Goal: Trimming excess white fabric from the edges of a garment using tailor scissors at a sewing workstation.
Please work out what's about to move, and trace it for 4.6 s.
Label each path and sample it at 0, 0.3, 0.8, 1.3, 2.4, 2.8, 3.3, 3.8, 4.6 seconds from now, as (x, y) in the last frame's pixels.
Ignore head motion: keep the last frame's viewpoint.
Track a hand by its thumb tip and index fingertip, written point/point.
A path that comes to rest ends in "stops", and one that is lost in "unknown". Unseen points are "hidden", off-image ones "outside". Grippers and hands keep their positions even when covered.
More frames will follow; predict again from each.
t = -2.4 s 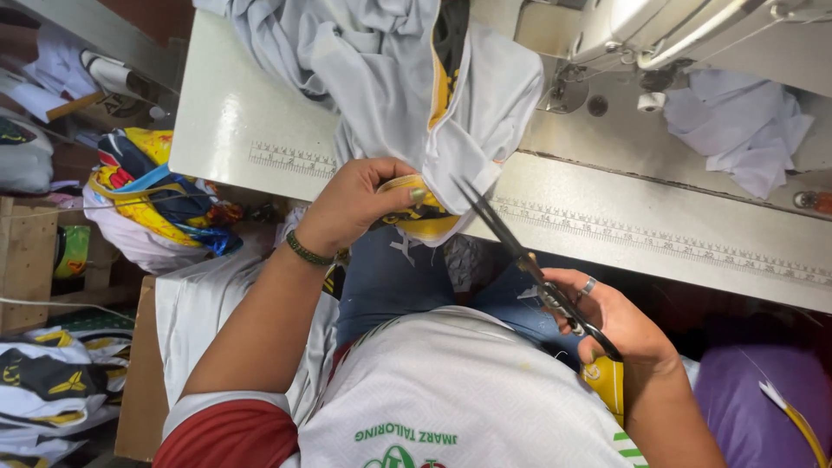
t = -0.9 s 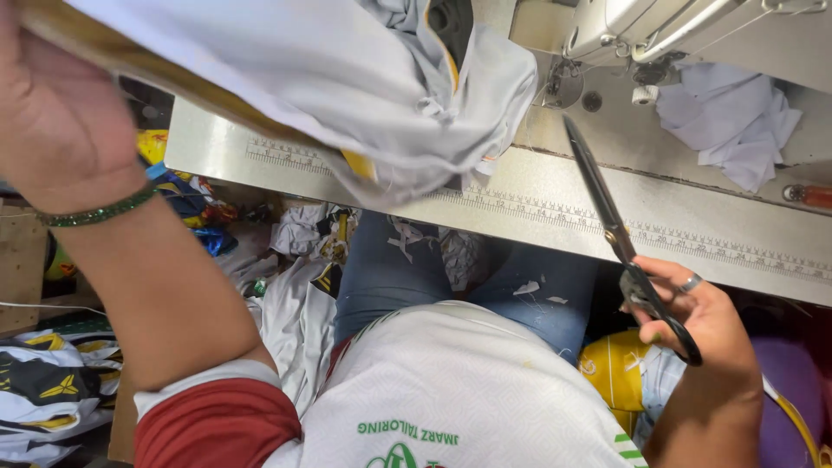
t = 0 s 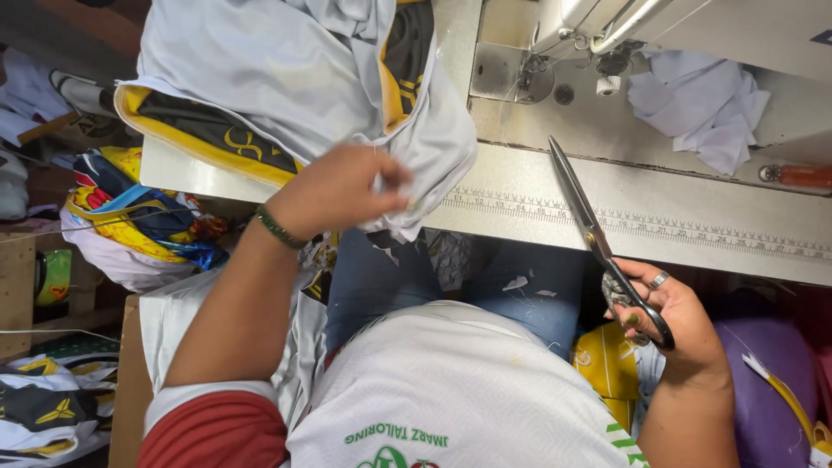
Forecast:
black tailor scissors: (598, 244) (577, 233) (588, 219) (586, 231) (524, 225) (532, 233) (517, 101) (549, 177) (524, 250)
white garment with yellow and black trim: (312, 91) (296, 93) (305, 106) (289, 98) (302, 105) (302, 102) (296, 124) (375, 143) (360, 124)
left hand: (410, 198)/(413, 196) (467, 115)/(453, 116) (343, 102)/(317, 59) (391, 57)/(368, 39) (472, 141)/(469, 152) (472, 149)/(465, 160) (434, 195)/(442, 157) (285, 115)/(282, 90) (428, 208)/(429, 197)
right hand: (613, 312)/(611, 262) (593, 310)/(593, 254) (604, 291)/(603, 241) (596, 298)/(598, 245) (533, 325)/(529, 225) (534, 320)/(541, 241) (496, 166)/(527, 113) (530, 231)/(566, 189) (526, 320)/(551, 251)

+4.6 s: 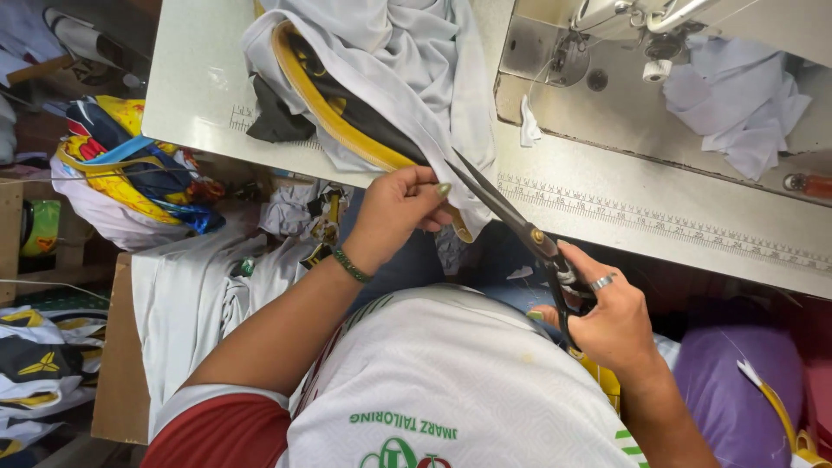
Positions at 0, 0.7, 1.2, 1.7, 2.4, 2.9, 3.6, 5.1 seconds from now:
black tailor scissors: (539, 239) (546, 256) (546, 244) (539, 239) (531, 236) (524, 229) (522, 230) (512, 210)
left hand: (446, 187)/(446, 177) (459, 183)/(457, 167) (476, 198)/(471, 171) (468, 205)/(446, 153) (446, 177)/(429, 143) (448, 190)/(420, 135) (427, 165)/(414, 130) (422, 169)/(406, 131)
right hand: (534, 310)/(567, 243) (528, 322)/(574, 255) (525, 315)/(572, 242) (518, 314)/(563, 239) (513, 304)/(555, 236) (505, 295)/(547, 229) (507, 294)/(544, 231) (503, 270)/(534, 213)

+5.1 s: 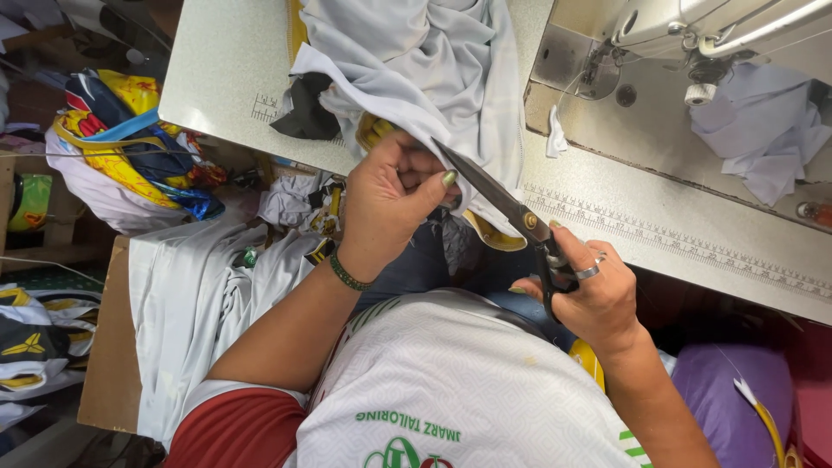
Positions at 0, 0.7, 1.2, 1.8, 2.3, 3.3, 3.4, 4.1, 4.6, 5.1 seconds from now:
black tailor scissors: (532, 222) (538, 227) (534, 216) (534, 223) (530, 212) (531, 211) (530, 221) (544, 242) (460, 265) (458, 268)
white garment with yellow and black trim: (413, 88) (420, 81) (417, 80) (416, 82) (417, 80) (419, 75) (419, 76) (410, 109) (418, 123) (415, 125)
left hand: (450, 178)/(436, 137) (433, 152)/(417, 123) (454, 178)/(437, 134) (444, 172)/(433, 129) (447, 166)/(434, 134) (478, 201)/(450, 125) (467, 209)/(449, 134) (420, 218)/(436, 206) (358, 222)/(368, 226) (359, 226)/(370, 235)
right hand: (519, 280)/(555, 227) (529, 282)/(564, 231) (515, 275)/(558, 216) (522, 280)/(558, 229) (509, 272)/(555, 211) (509, 277)/(551, 217) (514, 287)/(548, 233) (551, 343)/(552, 255) (503, 342)/(479, 279) (488, 340)/(466, 272)

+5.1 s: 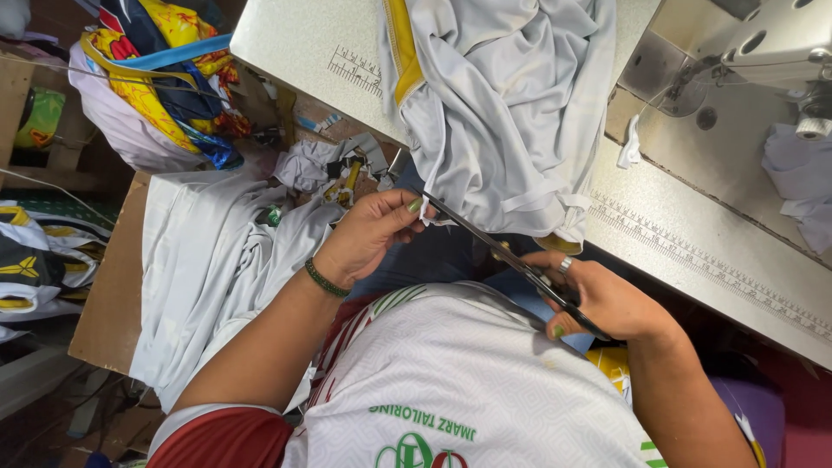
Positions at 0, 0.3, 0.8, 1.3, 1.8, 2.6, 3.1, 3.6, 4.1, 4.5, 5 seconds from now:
black tailor scissors: (514, 261) (513, 260) (523, 303) (553, 297) (670, 225) (621, 280) (609, 270) (604, 260) (596, 248) (595, 267) (596, 252)
white garment with yellow and black trim: (501, 107) (500, 108) (498, 128) (494, 124) (543, 101) (553, 82) stops
small white fabric scrap: (424, 212) (424, 219) (409, 244) (414, 258) hidden hidden hidden hidden hidden hidden hidden
left hand: (420, 201)/(427, 212) (418, 209)/(426, 219) (406, 244)/(413, 237) (407, 230)/(413, 222) (478, 201)/(467, 195) (562, 201)/(562, 174) (568, 204)/(562, 173) (557, 215)/(542, 155) (560, 233)/(541, 161) (519, 160)/(510, 139) (538, 190)/(532, 155)
right hand: (541, 338)/(516, 266) (529, 337)/(517, 258) (578, 379)/(538, 316) (585, 382)/(559, 316) (639, 288)/(675, 247) (585, 351)/(652, 292) (566, 337)/(637, 274) (563, 323)/(632, 266) (562, 312)/(622, 258) (574, 322)/(620, 278) (563, 307)/(624, 257)

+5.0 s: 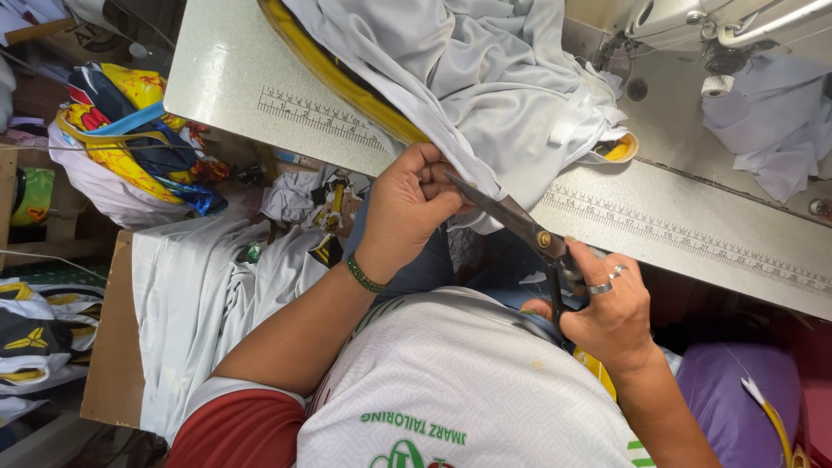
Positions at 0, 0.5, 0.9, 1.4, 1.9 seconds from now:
black tailor scissors: (545, 241) (538, 232) (535, 228) (528, 222) (525, 213)
left hand: (468, 191)/(458, 159) (481, 212)/(446, 143) (480, 221)/(451, 154) (448, 178)/(444, 149) (462, 195)/(439, 130)
right hand: (524, 299)/(570, 241) (523, 296)/(559, 238) (521, 295)/(557, 233) (511, 287)/(556, 223) (506, 293)/(556, 221)

